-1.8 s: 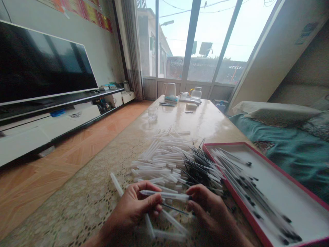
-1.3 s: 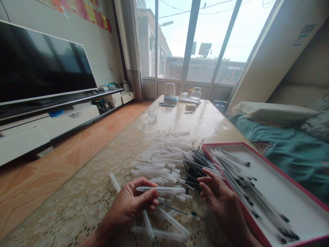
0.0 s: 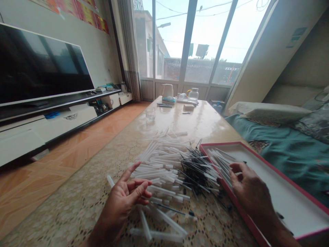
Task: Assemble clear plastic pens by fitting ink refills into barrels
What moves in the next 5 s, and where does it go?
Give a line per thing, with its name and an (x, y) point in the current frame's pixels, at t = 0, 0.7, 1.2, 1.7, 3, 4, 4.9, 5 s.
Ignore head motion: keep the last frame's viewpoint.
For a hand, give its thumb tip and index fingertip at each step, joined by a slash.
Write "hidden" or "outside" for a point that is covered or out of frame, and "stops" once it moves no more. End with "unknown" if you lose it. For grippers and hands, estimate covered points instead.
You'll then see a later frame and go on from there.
clear pen barrel: hidden (224, 166) (176, 211) (175, 222) (169, 210) (162, 197) stops
left hand: (151, 181)/(139, 163) (152, 186)/(150, 178) (160, 211)/(168, 210) (164, 218)/(160, 232) (171, 213)/(166, 210) (162, 196)/(156, 196) stops
right hand: (230, 172)/(229, 169) (227, 171)/(228, 174) (187, 215)/(187, 226) (176, 226)/(186, 230) (179, 218)/(177, 218) (187, 198)/(188, 213) stops

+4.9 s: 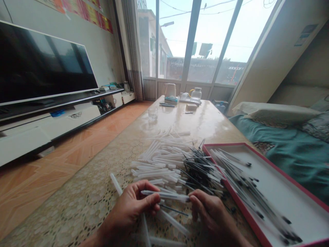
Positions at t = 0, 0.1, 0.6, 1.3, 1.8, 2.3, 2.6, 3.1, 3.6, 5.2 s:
clear pen barrel: (165, 196) (165, 196) (164, 193) (150, 178) (164, 190) hidden hidden hidden hidden hidden
clear pen barrel: (162, 242) (162, 242) (162, 242) (162, 242) (162, 242) (162, 242) (162, 242) hidden hidden (176, 220)
black ink refill: hidden hidden hidden (191, 182) (201, 164) hidden hidden hidden hidden hidden
pile of clear pen barrels: (160, 163) (160, 163) (160, 163) (160, 163) (160, 163) (160, 163) (158, 170) (161, 170) (162, 160) (163, 158)
left hand: (165, 195)/(160, 194) (165, 195)/(159, 195) (164, 194)/(158, 193) (149, 179)/(143, 176) (152, 180)/(139, 161) (163, 208)/(168, 196) outside/(192, 215) (158, 229)/(161, 180) (170, 198)/(171, 159) (170, 172)/(177, 158)
right hand: (191, 198)/(191, 212) (191, 199)/(191, 211) (195, 194)/(194, 196) (209, 188)/(211, 194) (215, 179)/(211, 172) (191, 192)/(191, 172) (198, 181)/(207, 162) (188, 186)/(191, 167) (197, 184)/(193, 164) (183, 223)/(179, 225)

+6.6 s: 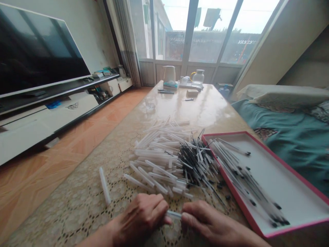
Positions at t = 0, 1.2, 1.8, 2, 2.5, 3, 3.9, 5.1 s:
clear pen barrel: (177, 216) (173, 201) (163, 193) (163, 195) (163, 193) (163, 193) (163, 193) (162, 189)
left hand: (173, 221)/(163, 220) (175, 207)/(172, 199) (160, 189)/(158, 190) (162, 193)/(160, 192) (162, 192)/(161, 189) (163, 192)/(161, 190) (163, 192)/(162, 189) (162, 188)/(160, 186)
right hand: (183, 217)/(191, 234) (176, 207)/(177, 215) (186, 198)/(191, 216) (187, 199)/(190, 216) (188, 200)/(186, 209) (189, 200)/(187, 208) (189, 201)/(186, 208) (210, 179)/(210, 170)

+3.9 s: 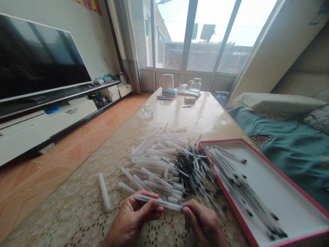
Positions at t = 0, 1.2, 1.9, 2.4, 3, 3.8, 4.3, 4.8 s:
clear pen barrel: (158, 202) (157, 199) (152, 193) (160, 192) (160, 192) hidden hidden hidden
clear pen barrel: hidden hidden hidden hidden (229, 177) (181, 217) (176, 233) (186, 220)
black ink refill: hidden (183, 205) (193, 196) (210, 165) hidden hidden hidden hidden
left hand: (158, 201)/(157, 198) (157, 197)/(155, 195) (151, 195)/(146, 190) (157, 196)/(148, 176) (151, 191)/(144, 177) (164, 223)/(166, 200) unknown
right hand: (185, 211)/(182, 219) (205, 188)/(206, 178) (212, 194)/(215, 204) (228, 171)/(230, 170) (231, 184)/(232, 190) (191, 223)/(185, 224) (177, 237)/(188, 241) (190, 218)/(197, 227)

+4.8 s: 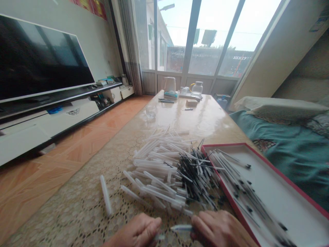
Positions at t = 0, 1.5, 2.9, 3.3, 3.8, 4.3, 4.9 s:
clear pen barrel: (190, 228) (167, 210) (165, 206) stops
left hand: (165, 219)/(154, 246) (166, 209)/(163, 209) (165, 206)/(162, 206) (165, 205)/(162, 205) stops
right hand: (195, 227)/(202, 236) (192, 210)/(196, 230) (191, 207)/(190, 216) (190, 209)/(187, 211) (192, 207)/(191, 225) (191, 209)/(187, 215) (192, 207)/(190, 220)

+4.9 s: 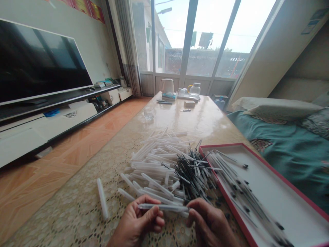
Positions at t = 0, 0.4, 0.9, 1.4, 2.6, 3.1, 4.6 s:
clear pen barrel: (162, 207) (156, 197) (159, 202) (159, 207) hidden hidden hidden
clear pen barrel: hidden hidden hidden hidden (227, 166) (200, 169) (164, 164)
clear plastic pen: hidden hidden hidden hidden hidden (167, 230) (184, 223)
black ink refill: hidden (187, 192) (179, 203) (194, 172) hidden hidden hidden
left hand: (163, 206)/(159, 205) (155, 199)/(150, 197) (156, 202)/(154, 202) (158, 207)/(157, 197) (165, 246)/(163, 246) (166, 217)/(162, 221) (156, 214)/(148, 238)
right hand: (189, 209)/(188, 222) (210, 192)/(211, 196) (192, 202)/(189, 206) (212, 176)/(209, 169) (238, 177)/(240, 177) (221, 187)/(219, 189) (194, 216)/(197, 226)

